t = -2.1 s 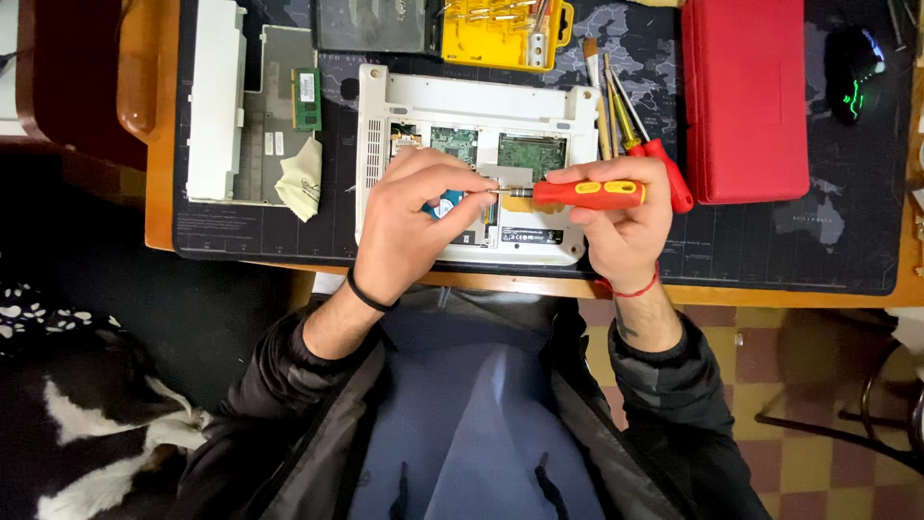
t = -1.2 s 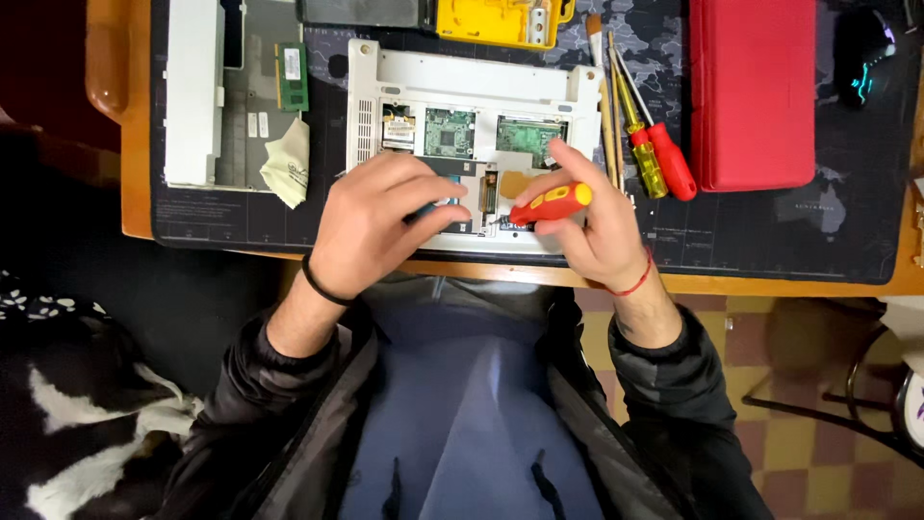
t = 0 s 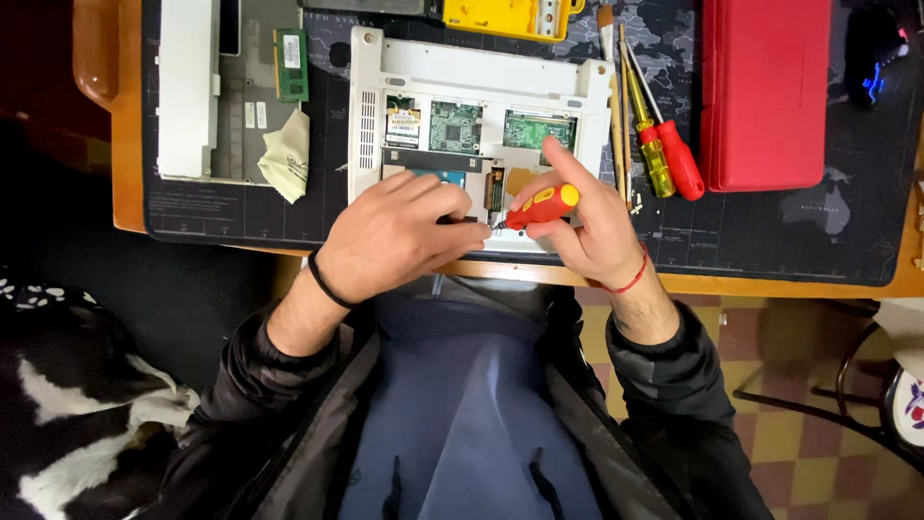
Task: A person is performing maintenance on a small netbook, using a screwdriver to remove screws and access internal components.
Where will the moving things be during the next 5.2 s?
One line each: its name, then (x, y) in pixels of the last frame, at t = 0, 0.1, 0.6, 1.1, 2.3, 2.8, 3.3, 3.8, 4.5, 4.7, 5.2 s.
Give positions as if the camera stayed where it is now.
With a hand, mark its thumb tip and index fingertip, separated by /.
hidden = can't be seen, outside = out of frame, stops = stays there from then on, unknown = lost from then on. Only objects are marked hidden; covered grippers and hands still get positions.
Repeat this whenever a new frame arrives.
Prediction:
red and yellow bit screwdriver: (539, 207) (539, 206) (539, 205) (536, 202) (512, 207) (511, 210) (509, 211) (513, 218) stops
left hand: (484, 235)/(468, 237) (485, 236)/(467, 238) (486, 232)/(461, 238) (483, 226)/(456, 238) (481, 230)/(461, 235) (482, 227)/(463, 236) (483, 229)/(460, 233) (484, 229)/(459, 233) (442, 187)/(448, 176) (426, 176)/(443, 168) (422, 174)/(440, 167)
right hand: (528, 230)/(544, 146) (528, 229)/(545, 147) (525, 229)/(536, 152) (525, 222)/(537, 143) (504, 222)/(501, 174) (507, 224)/(506, 183) (494, 230)/(508, 189) (518, 237)/(523, 215) (523, 224)/(510, 206) (508, 231)/(514, 202) (501, 231)/(509, 203)

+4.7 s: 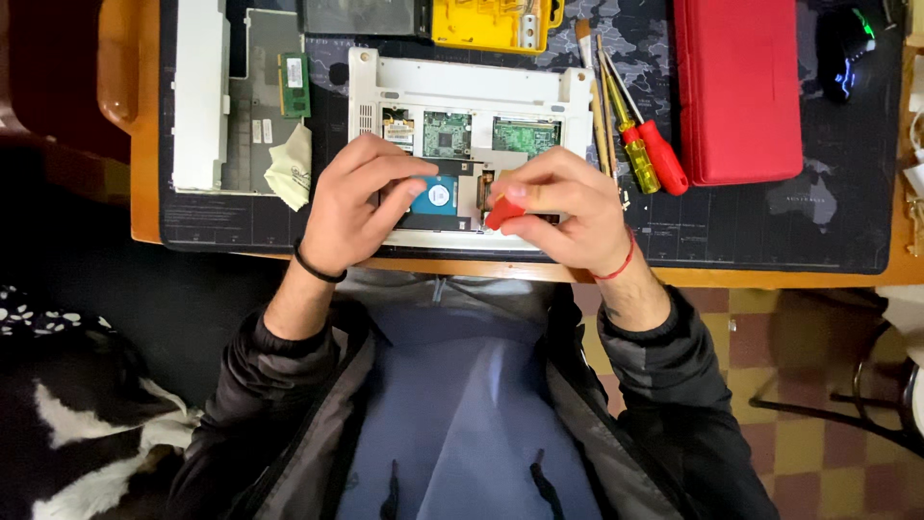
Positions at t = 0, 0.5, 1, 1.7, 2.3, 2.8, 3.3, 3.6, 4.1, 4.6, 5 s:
right hand: (498, 223)/(501, 194) (492, 225)/(497, 197) (494, 224)/(496, 195) (496, 221)/(483, 205) (486, 226)/(476, 215) (476, 242)/(471, 213) (489, 221)/(478, 215) (495, 226)/(496, 210) (492, 230)/(497, 205) (484, 242)/(488, 210) (505, 220)/(500, 210)

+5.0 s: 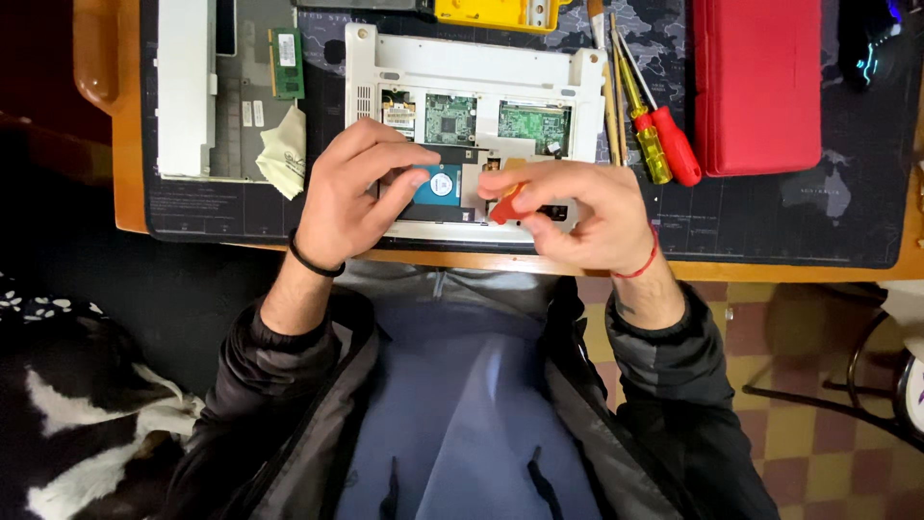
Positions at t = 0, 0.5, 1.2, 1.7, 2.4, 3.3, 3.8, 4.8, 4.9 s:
red and yellow bit screwdriver: (508, 207) (510, 203) (509, 209) (510, 208) (508, 211) (515, 198) (514, 197) (573, 157) (580, 146)
left hand: (421, 163)/(436, 155) (421, 164)/(436, 156) (422, 164)/(435, 155) (424, 164)/(436, 156) (421, 164)/(436, 156) (424, 165)/(436, 156) (420, 161)/(435, 154) (444, 176)/(453, 166) (454, 172)/(461, 162)
right hand: (514, 215)/(509, 205) (515, 214)/(509, 216) (518, 220)/(493, 213) (520, 213)/(485, 188) (513, 216)/(495, 195) (502, 217)/(515, 172) (514, 207)/(496, 172) (579, 169)/(603, 119) (595, 155)/(626, 109)

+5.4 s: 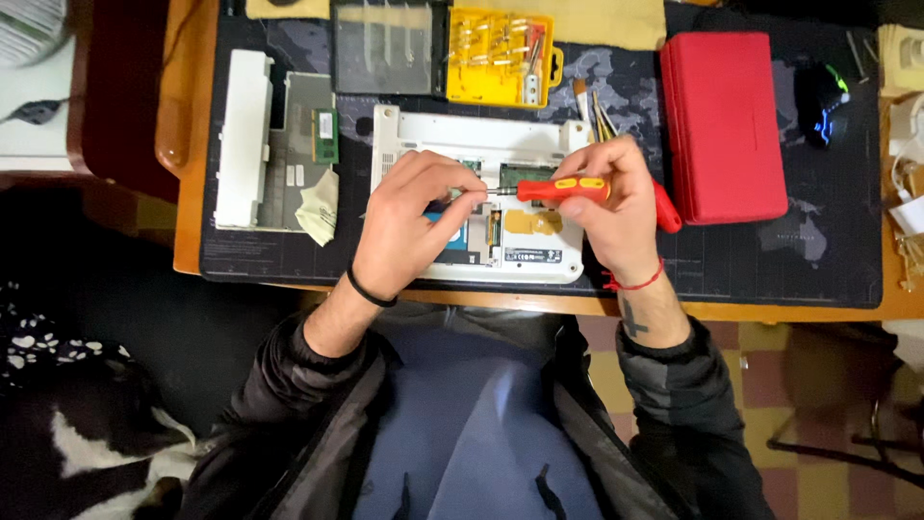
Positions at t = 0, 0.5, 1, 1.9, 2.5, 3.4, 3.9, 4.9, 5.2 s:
red and yellow bit screwdriver: (556, 189) (504, 161) (528, 134) (550, 112) (549, 113) (548, 109) (539, 118) (550, 121) (565, 114)
small metal screwdriver bit: (489, 191) (446, 144) (440, 71) hidden hidden hidden hidden hidden hidden
small metal screwdriver bit: hidden hidden hidden hidden hidden (499, 69) (517, 90) (517, 109) (510, 102)
left hand: (482, 191)/(485, 189) (444, 145)/(447, 136) (431, 66)/(434, 68) (460, 96)/(453, 110) (453, 97)/(457, 88) (498, 68)/(499, 69) (505, 84)/(520, 60) (510, 107)/(512, 72) (490, 108)/(489, 14)
right hand: (573, 191)/(600, 167) (485, 174)/(481, 148) (516, 146)/(519, 120) (540, 123)/(542, 102) (541, 124)/(541, 102) (541, 117)/(542, 98) (526, 131)/(531, 109) (542, 124)/(529, 108) (560, 125)/(558, 85)

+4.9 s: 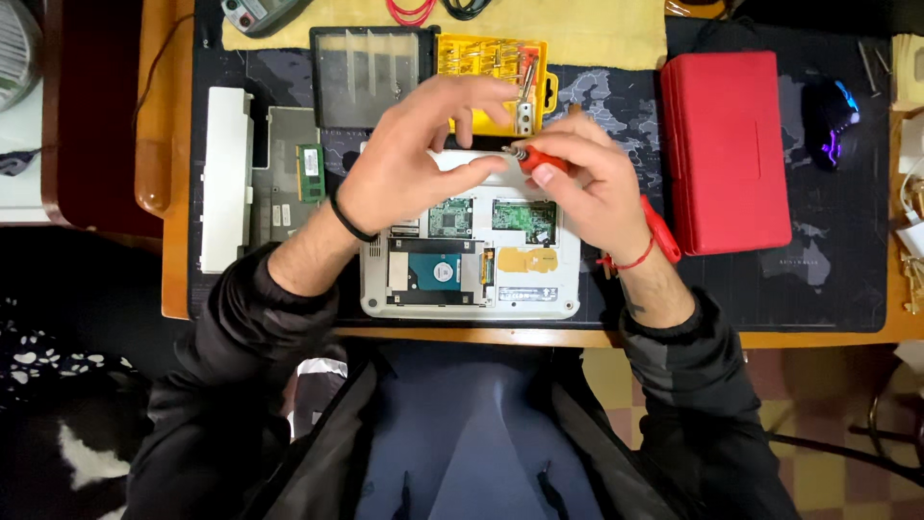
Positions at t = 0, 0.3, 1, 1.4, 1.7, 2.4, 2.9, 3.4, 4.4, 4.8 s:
red and yellow bit screwdriver: (543, 162) (558, 158) (552, 270) (550, 286) (549, 285) (580, 246) (578, 237) (579, 240) (563, 251) (566, 241)
small metal screwdriver bit: (508, 150) (500, 145) (498, 296) (491, 299) (490, 298) (511, 271) (508, 262) (505, 254) (490, 246) (493, 244)
left hand: (500, 155)/(500, 123) (478, 162)/(473, 73) (427, 257)/(429, 231) (448, 266)/(453, 257) (445, 265)/(452, 256) (495, 286)/(501, 269) (495, 265)/(504, 265) (489, 258)/(496, 255) (480, 248)/(486, 241) (487, 248)/(494, 242)
right hand: (535, 167)/(521, 147) (553, 169)/(550, 128) (538, 272)/(557, 249) (535, 291)/(556, 267) (537, 290)/(558, 268) (587, 245)/(596, 223) (585, 236)/(595, 210) (587, 242)/(600, 215) (557, 263)/(580, 243) (566, 247)/(580, 221)

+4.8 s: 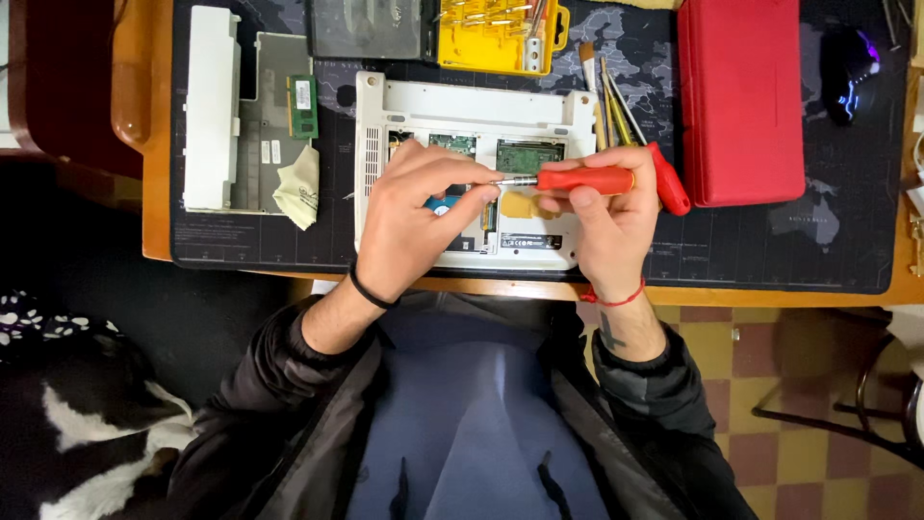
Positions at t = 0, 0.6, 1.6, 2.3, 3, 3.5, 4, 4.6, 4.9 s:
red and yellow bit screwdriver: (577, 181) (580, 184) (573, 187) (578, 214) (555, 224) (554, 232) (550, 232) (517, 230) (515, 222)
small metal screwdriver bit: (501, 181) (502, 182) (501, 182) (511, 237) (493, 245) (492, 244) (491, 245) (484, 245) (483, 245)
left hand: (494, 183)/(503, 175) (496, 186)/(503, 175) (494, 184)/(503, 171) (458, 205)/(452, 161) (452, 202)/(451, 191) (461, 225)/(467, 220) (481, 245)/(457, 251) (465, 241)/(466, 254) (463, 239)/(468, 257)
right hand: (578, 185)/(593, 161) (580, 188)/(598, 164) (569, 191)/(587, 170) (575, 208)/(597, 178) (540, 224)/(560, 169) (536, 234)/(555, 179) (532, 236)/(548, 186) (509, 246)/(504, 188) (507, 242)/(507, 174)

